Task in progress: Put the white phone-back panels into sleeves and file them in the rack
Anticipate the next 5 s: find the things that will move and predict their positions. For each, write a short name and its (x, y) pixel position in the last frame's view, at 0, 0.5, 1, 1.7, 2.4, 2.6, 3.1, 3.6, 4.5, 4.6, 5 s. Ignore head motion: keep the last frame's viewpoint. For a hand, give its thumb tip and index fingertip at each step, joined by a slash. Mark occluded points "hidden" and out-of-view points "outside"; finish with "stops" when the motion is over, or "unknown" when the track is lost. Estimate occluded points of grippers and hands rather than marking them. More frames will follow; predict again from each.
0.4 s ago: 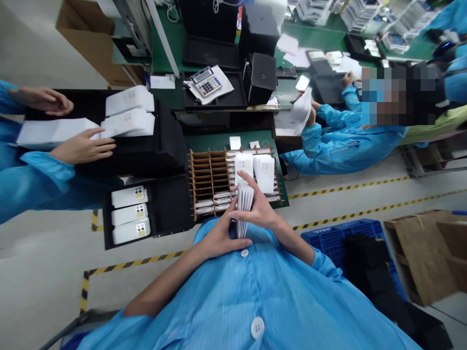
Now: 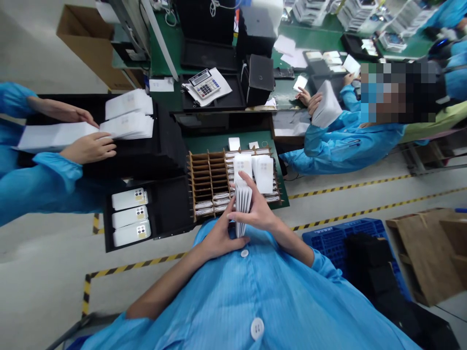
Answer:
stack of white sleeved phone-back panels: (242, 209) (233, 194) (231, 216) (227, 213) (222, 182) (222, 187) (226, 188) (223, 184) (223, 193) stops
left hand: (248, 239)/(235, 195) (240, 217)/(218, 186) (227, 206)/(236, 200) (222, 210)/(228, 202) (211, 189)/(214, 191) (211, 191)/(215, 194) (214, 191)/(218, 193) (214, 188)/(216, 189) (211, 193)/(214, 196) stops
right hand: (229, 217)/(240, 170) (235, 201)/(240, 175) (235, 224)/(235, 190) (231, 223)/(228, 204) (229, 186)/(226, 183) (231, 190)/(226, 186) (234, 191)/(229, 187) (231, 187)/(228, 181) (232, 193)/(227, 189) stops

